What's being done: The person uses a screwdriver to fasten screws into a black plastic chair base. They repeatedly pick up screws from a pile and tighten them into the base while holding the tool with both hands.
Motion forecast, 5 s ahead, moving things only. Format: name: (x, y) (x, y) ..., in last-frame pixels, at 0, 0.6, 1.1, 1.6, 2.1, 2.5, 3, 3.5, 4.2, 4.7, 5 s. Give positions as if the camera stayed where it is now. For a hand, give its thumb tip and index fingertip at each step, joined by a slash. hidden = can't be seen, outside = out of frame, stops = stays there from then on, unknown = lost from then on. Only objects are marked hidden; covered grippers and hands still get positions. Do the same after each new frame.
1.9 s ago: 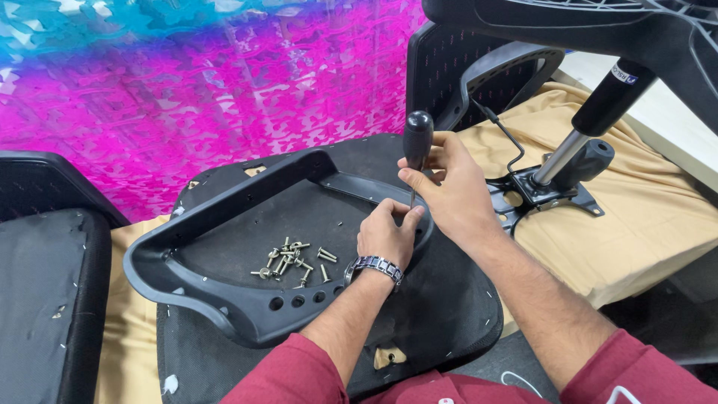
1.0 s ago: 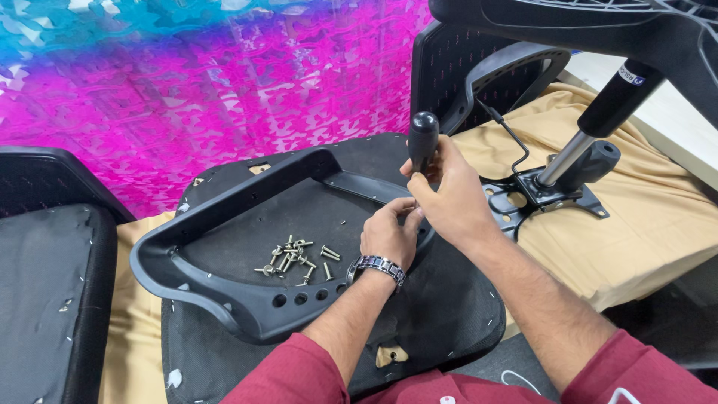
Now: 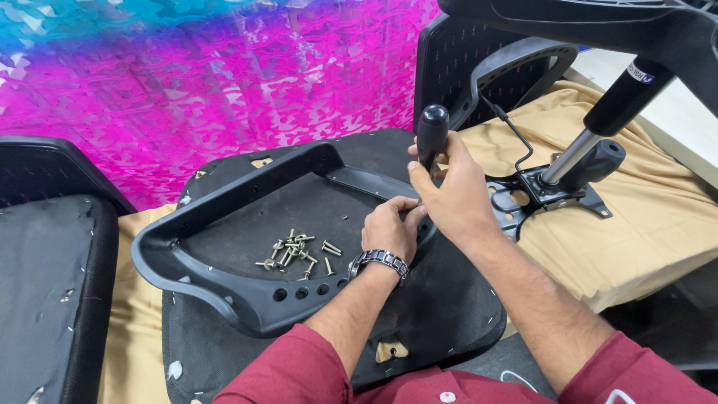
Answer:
black-handled screwdriver: (430, 147) (416, 149) (423, 141) (422, 138) (424, 138) (431, 144) (424, 149) (415, 152) (428, 146) stops
left hand: (425, 207)/(417, 204) (425, 208)/(417, 206) (425, 205)/(421, 197) (419, 199)/(420, 189) (420, 205)/(419, 196) (424, 208)/(420, 201) (424, 209)/(418, 203) (423, 211)/(414, 208) stops
right hand: (410, 166)/(421, 144) (407, 172)/(419, 151) (413, 162)/(423, 141) (414, 162)/(413, 143) (413, 159)/(407, 139) (416, 167)/(414, 145) (412, 175)/(409, 149) (403, 175)/(418, 155) (416, 172)/(420, 148) (417, 170)/(424, 143) (417, 168)/(426, 145)

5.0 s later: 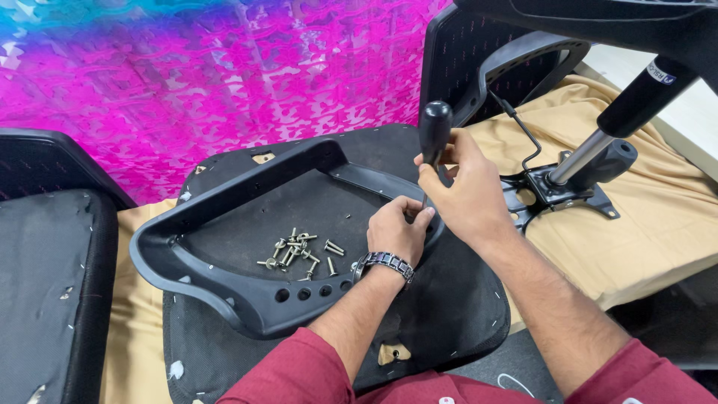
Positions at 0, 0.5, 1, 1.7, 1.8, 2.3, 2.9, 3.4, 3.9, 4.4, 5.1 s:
black-handled screwdriver: (433, 143) (438, 143) (442, 141) (441, 143) (436, 144) (437, 140) (452, 138) (456, 137) (448, 139) (431, 152) (461, 146)
black plastic chair armrest: (285, 238) (285, 238) (285, 238) (285, 238) (285, 238) (285, 238) (285, 238) (285, 238) (285, 238) (289, 236) (304, 229)
left hand: (430, 210)/(422, 211) (429, 210)/(427, 203) (429, 210)/(422, 207) (428, 209)/(424, 201) (428, 209)/(426, 203) (425, 213)/(421, 210) (405, 210)/(416, 202) (399, 208)/(411, 199) (412, 212)/(418, 200) (428, 208)/(421, 213) (460, 246)/(433, 200)
right hand: (424, 167)/(433, 144) (429, 167)/(435, 145) (426, 163)/(436, 143) (425, 161)/(442, 136) (416, 162)/(441, 137) (427, 163)/(441, 134) (437, 158)/(449, 124) (437, 158)/(453, 120) (433, 162)/(443, 126) (413, 171)/(429, 151) (445, 174)/(456, 145)

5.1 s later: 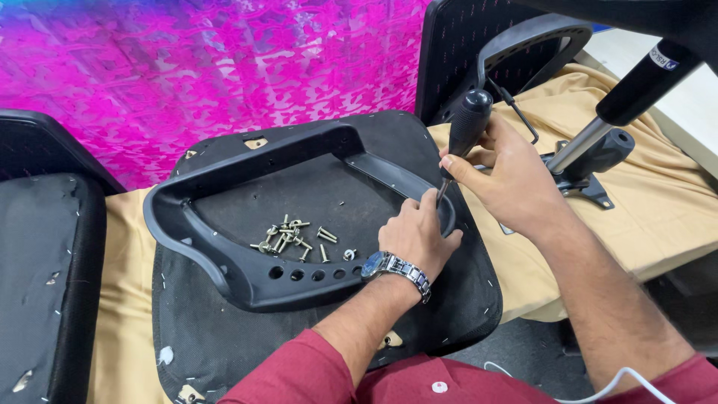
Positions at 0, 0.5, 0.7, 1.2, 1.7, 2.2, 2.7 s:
black-handled screwdriver: (463, 134) (483, 130) (484, 129) (477, 137) (479, 139) (479, 142) (473, 138)
left hand: (459, 237)/(432, 190) (460, 237)/(429, 185) (461, 237)/(431, 185) (461, 235)/(430, 186) (461, 234)/(432, 188) (462, 234)/(427, 181) (464, 227)/(440, 208)
right hand: (446, 163)/(458, 133) (462, 152)/(477, 130) (462, 153)/(476, 131) (455, 162)/(468, 136) (456, 166)/(468, 139) (459, 165)/(468, 145) (455, 163)/(460, 136)

